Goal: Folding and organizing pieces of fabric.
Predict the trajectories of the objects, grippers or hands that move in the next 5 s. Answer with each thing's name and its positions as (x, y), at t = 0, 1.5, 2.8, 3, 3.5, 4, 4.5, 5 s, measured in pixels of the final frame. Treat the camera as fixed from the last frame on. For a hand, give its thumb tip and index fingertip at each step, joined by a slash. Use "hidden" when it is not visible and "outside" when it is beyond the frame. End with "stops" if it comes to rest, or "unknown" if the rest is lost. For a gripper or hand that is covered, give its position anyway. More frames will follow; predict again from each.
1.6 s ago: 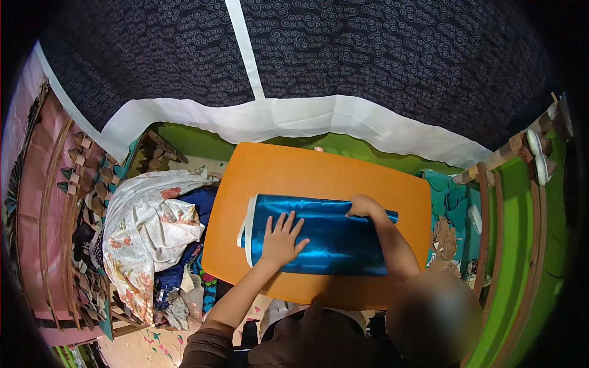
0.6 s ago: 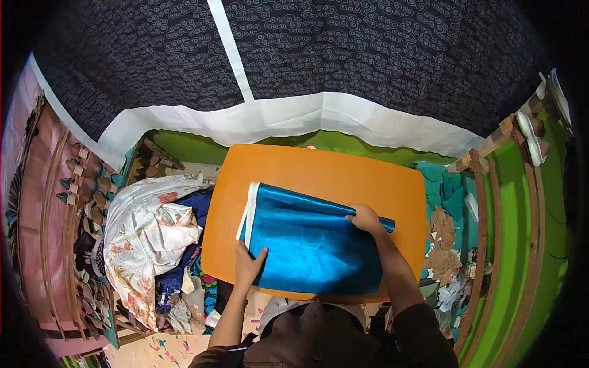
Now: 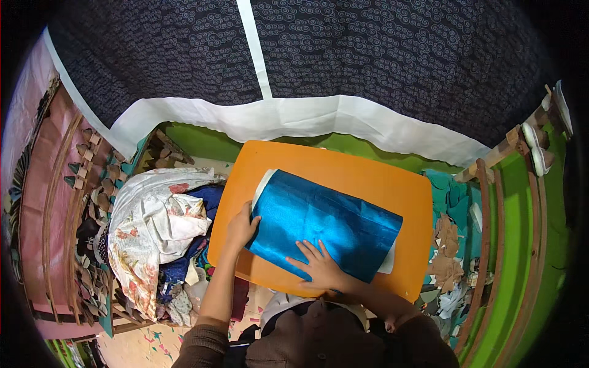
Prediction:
shiny blue fabric: (324, 225) (331, 214) (327, 222) (325, 224) (341, 226) (347, 228) (354, 231) (354, 232)
left hand: (260, 219)/(249, 201) (305, 244)/(306, 233) (258, 208)/(246, 189) (291, 231)/(277, 206) (298, 233)/(297, 217) (328, 243)/(324, 223) (316, 245)/(311, 224) (346, 219)/(352, 202)
right hand: (302, 281)/(293, 253) (356, 243)/(348, 232) (370, 239)/(372, 214) (365, 240)/(376, 225) (347, 232)/(340, 226) (371, 251)/(370, 237) (392, 247)/(402, 243) (353, 218)/(362, 204)

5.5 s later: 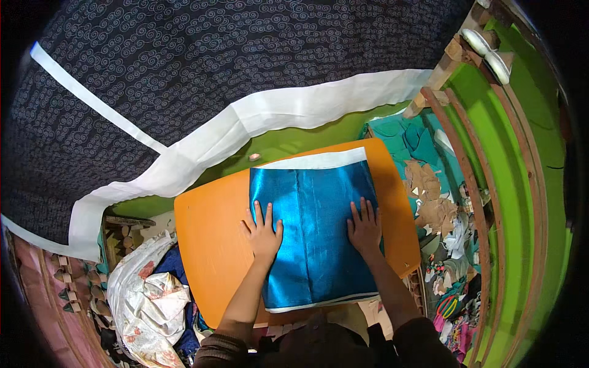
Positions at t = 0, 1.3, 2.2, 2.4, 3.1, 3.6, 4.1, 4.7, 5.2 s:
shiny blue fabric: (316, 233) (323, 267) (317, 238) (319, 239) (326, 245) (326, 241) (323, 241) (345, 235) (345, 242)
left hand: (280, 221)/(270, 205) (287, 304)/(270, 293) (312, 242)/(311, 222) (298, 234)/(292, 213) (303, 215)/(291, 204) (316, 224)/(310, 204) (313, 225)/(305, 203) (313, 247)/(299, 237) (317, 261)/(310, 256)
right hand: (352, 220)/(356, 203) (346, 298)/(322, 287) (319, 225)/(321, 207) (330, 236)/(337, 218) (376, 220)/(379, 224) (370, 213)/(375, 217) (332, 231)/(343, 214) (347, 211)/(345, 192) (329, 249)/(319, 237)

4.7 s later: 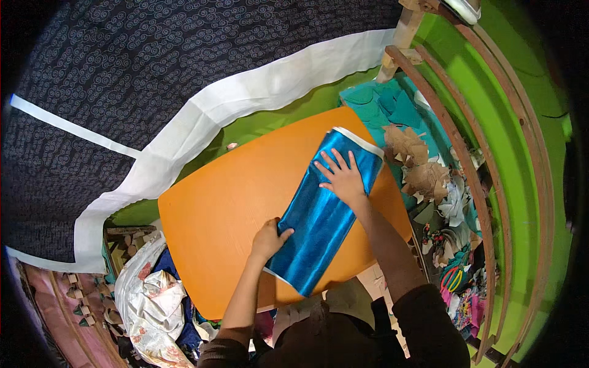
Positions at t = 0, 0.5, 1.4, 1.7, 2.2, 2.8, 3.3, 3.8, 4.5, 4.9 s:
shiny blue fabric: (322, 212) (324, 219) (319, 219) (321, 212) (332, 213) (340, 201) (332, 204) stops
left hand: (290, 228)/(277, 220) (297, 242)/(291, 237) (293, 240)/(297, 242) (262, 245)/(274, 240) (297, 235)/(303, 207) (314, 222)/(302, 225) (309, 223)/(300, 230) (320, 224)/(327, 201) (317, 211)/(306, 190) (307, 207)/(292, 203)
right hand: (321, 187)/(315, 167) (307, 228)/(294, 217) (344, 235)/(339, 232) (348, 238)/(329, 229) (349, 235)/(346, 227) (364, 215)/(360, 217) (358, 218)/(371, 217) (342, 217)/(347, 198) (336, 209)/(349, 190) (336, 207)/(348, 188)

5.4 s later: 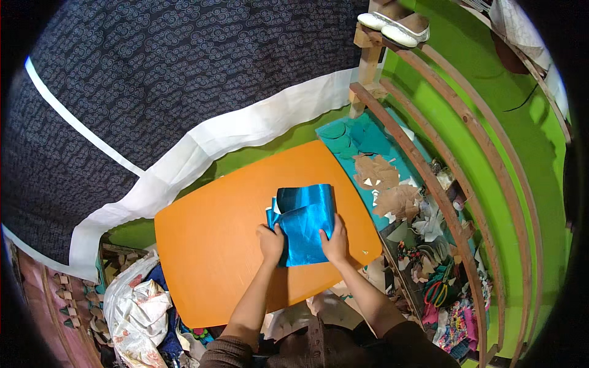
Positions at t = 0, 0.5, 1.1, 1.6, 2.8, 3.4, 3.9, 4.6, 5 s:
shiny blue fabric: (304, 225) (310, 244) (333, 252) (351, 295) (469, 348) (488, 341) (490, 347) (488, 349) (495, 356)
left hand: (276, 224)/(269, 229) (282, 238)/(286, 242) (303, 241)/(306, 236) (333, 267)/(334, 267) (476, 332)/(469, 324) (501, 324)/(494, 317) (499, 329)/(501, 316) (499, 332)/(501, 321) (500, 345)/(507, 333)
right hand: (322, 231)/(334, 217) (331, 242)/(326, 244) (357, 252)/(354, 245) (382, 296)/(379, 292) (474, 357)/(476, 351) (493, 350)/(493, 346) (495, 353)/(500, 353) (493, 353)/(500, 349) (487, 365)/(494, 361)

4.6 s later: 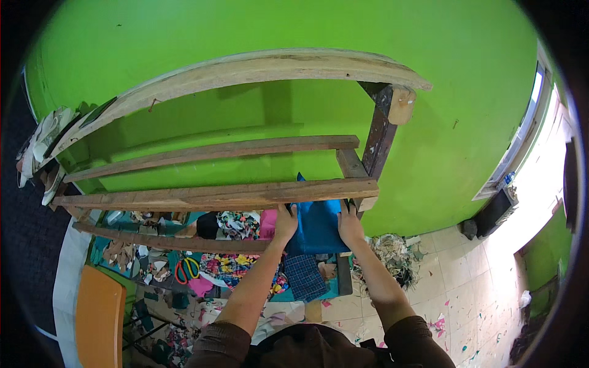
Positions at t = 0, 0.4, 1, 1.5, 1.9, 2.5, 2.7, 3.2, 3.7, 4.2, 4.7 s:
left hand: (294, 204)/(282, 198) (293, 211)/(277, 197) (283, 266)/(273, 250) (197, 332)/(181, 327) outside unknown
right hand: (338, 212)/(343, 197) (336, 230)/(342, 214) (295, 260)/(300, 240) (197, 329)/(189, 312) outside outside unknown

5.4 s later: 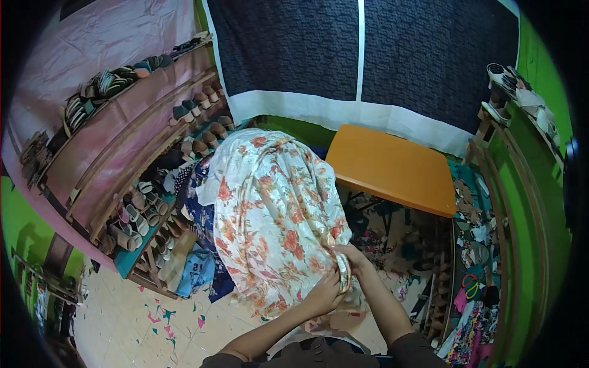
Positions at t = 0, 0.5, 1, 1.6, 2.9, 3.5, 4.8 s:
white floral fabric: (276, 221) (266, 207) (270, 198) (291, 187) (328, 216) (330, 203) (378, 206)
left hand: (346, 292)/(348, 278) (261, 231)/(259, 227) (251, 219)/(238, 205) (315, 259)/(320, 256) (338, 256)/(329, 225) (310, 263)/(330, 235) (444, 249)/(444, 245)
right hand: (335, 245)/(330, 248) (294, 217)/(292, 220) (281, 220)/(277, 223) (315, 229)/(310, 227) (417, 266)/(417, 256) (405, 269)/(404, 268) (458, 262)/(457, 260)

